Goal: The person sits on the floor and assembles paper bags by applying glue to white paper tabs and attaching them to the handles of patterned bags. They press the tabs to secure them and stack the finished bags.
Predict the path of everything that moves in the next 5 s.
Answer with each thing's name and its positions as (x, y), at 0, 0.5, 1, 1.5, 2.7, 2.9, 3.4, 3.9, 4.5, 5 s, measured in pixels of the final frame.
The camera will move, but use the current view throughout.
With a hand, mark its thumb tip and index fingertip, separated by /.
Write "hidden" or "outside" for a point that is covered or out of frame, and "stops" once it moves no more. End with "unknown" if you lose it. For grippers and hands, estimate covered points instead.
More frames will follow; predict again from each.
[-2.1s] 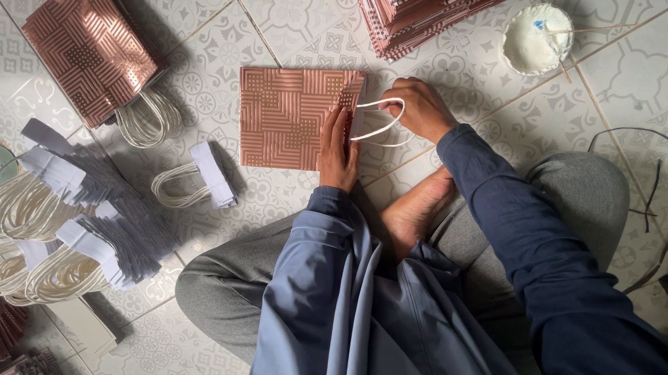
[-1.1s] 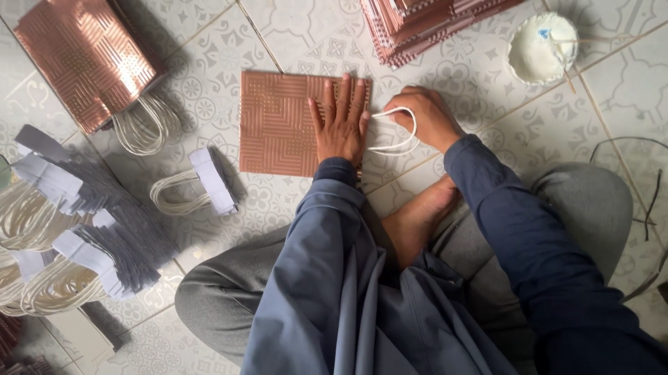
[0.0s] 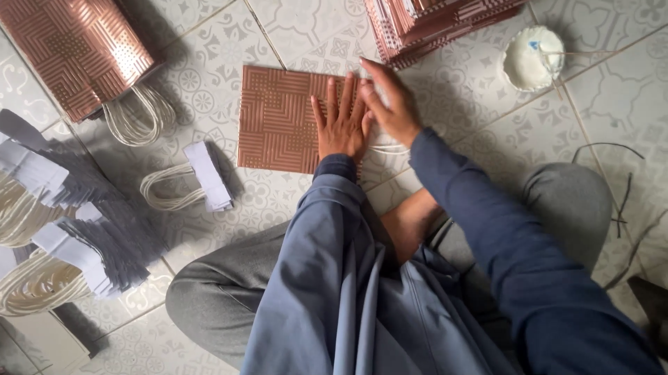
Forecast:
copper patterned paper bag with white handles: (302, 120) (304, 127) (292, 121) (296, 127) (302, 116) (275, 104) (74, 50) (92, 70) (88, 57) (88, 57)
left hand: (371, 114)/(364, 82) (371, 115)/(365, 85) (369, 122)/(361, 91) (310, 110)/(321, 85) (345, 166)/(305, 160) (308, 170)/(262, 152) (30, 113)/(36, 95) (80, 105)/(64, 117) (226, 69)/(172, 32) outside
right hand: (368, 91)/(362, 65) (404, 124)/(395, 91) (318, 98)/(313, 65) (336, 72)/(333, 41) (342, 81)/(346, 70) (335, 65)/(334, 59) (148, 45)/outside (138, 62)/(126, 28) outside outside

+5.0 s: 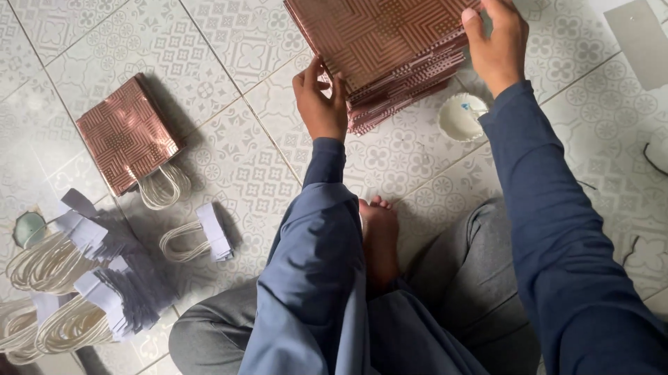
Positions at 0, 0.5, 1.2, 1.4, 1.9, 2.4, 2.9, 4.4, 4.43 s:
pink patterned paper bag with barcode: (386, 36) (369, 50) (282, 191) (287, 191) stops
white cord handle with paper tab: hidden hidden hidden hidden (214, 228) (197, 232) (290, 195) (398, 163) (398, 163)
thin wooden glue stick: (487, 126) (487, 126) (487, 126) (487, 126) (487, 126) (487, 126) (487, 126) (458, 121) (449, 126)
left hand: (340, 75)/(322, 57) (303, 95)/(280, 67) (226, 205)/(227, 192) (236, 202)/(233, 185) (194, 236)/(183, 223) (180, 230)/(175, 230) (259, 211)/(256, 205) (400, 183)/(382, 151) (400, 183)/(382, 151)

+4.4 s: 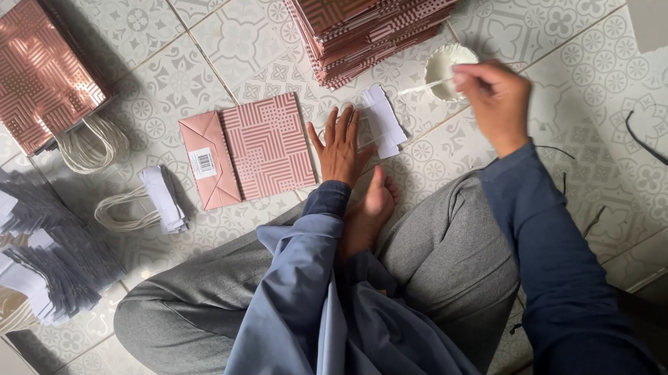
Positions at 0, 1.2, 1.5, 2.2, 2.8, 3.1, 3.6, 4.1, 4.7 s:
white cord handle with paper tab: (373, 125) (373, 128) (373, 127) (373, 127) (371, 128) (371, 129) (372, 134) (386, 111) (374, 100)
thin wooden glue stick: (433, 84) (393, 100) (411, 138) (395, 124) (399, 116) (413, 149) (439, 115) (478, 77) (467, 80)
left hand: (374, 147)/(356, 111) (372, 150)/(357, 115) (371, 149)/(357, 114) (371, 150)/(357, 115) (371, 150)/(356, 119) (370, 150)/(355, 118) (358, 142)/(354, 126) (360, 114)/(368, 106) (349, 141)/(340, 121)
right hand: (457, 74)/(454, 69) (394, 102)/(388, 102) (413, 135)/(407, 136) (410, 130)/(401, 135) (411, 124)/(400, 127) (432, 156)/(421, 162) (462, 118)/(458, 110) (497, 76)/(492, 71) (478, 79)/(473, 72)

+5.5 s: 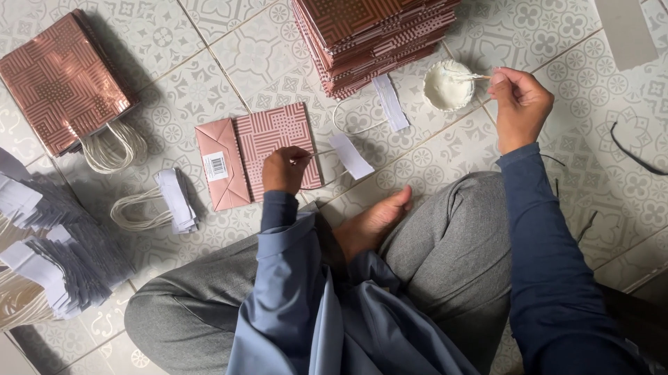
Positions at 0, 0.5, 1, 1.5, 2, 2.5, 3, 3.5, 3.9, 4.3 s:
white cord handle with paper tab: (334, 162) (356, 149) stops
thin wooden glue stick: (478, 77) (406, 118) (391, 112) (394, 157) (382, 125) (390, 151) (392, 148) (473, 100) (481, 96) (481, 92)
left hand: (309, 158)/(309, 158) (335, 157)/(335, 133) (362, 163)/(350, 137) stops
right hand: (497, 77)/(495, 73) (425, 106)/(424, 100) (397, 104)/(393, 98) (396, 151)/(391, 154) (389, 124)/(386, 124) (394, 142)/(393, 141) (400, 148)/(394, 153) (495, 103)/(486, 97) (498, 105)/(491, 94) (503, 102)/(493, 90)

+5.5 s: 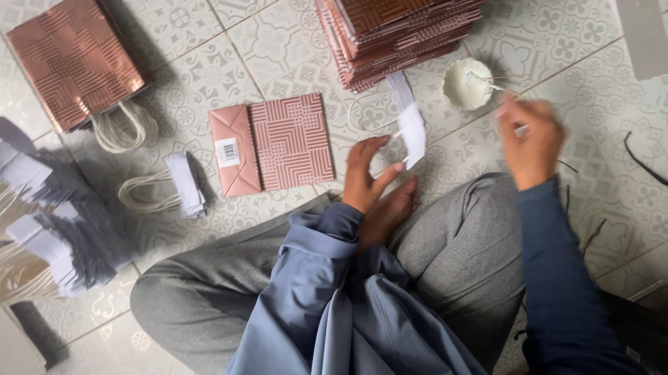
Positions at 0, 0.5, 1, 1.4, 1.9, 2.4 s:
white cord handle with paper tab: (399, 144) (401, 148) (381, 132) (338, 159) (341, 149) (341, 156)
left hand: (402, 167)/(388, 141) (381, 182)/(361, 153) (324, 156)/(297, 124) (303, 159)/(299, 156) (307, 160)/(305, 159) (318, 164)/(313, 162)
right hand: (502, 115)/(502, 95) (392, 142)/(393, 142) (380, 130)/(379, 113) (351, 149)/(347, 146) (345, 131)/(343, 129) (347, 138)/(341, 139)

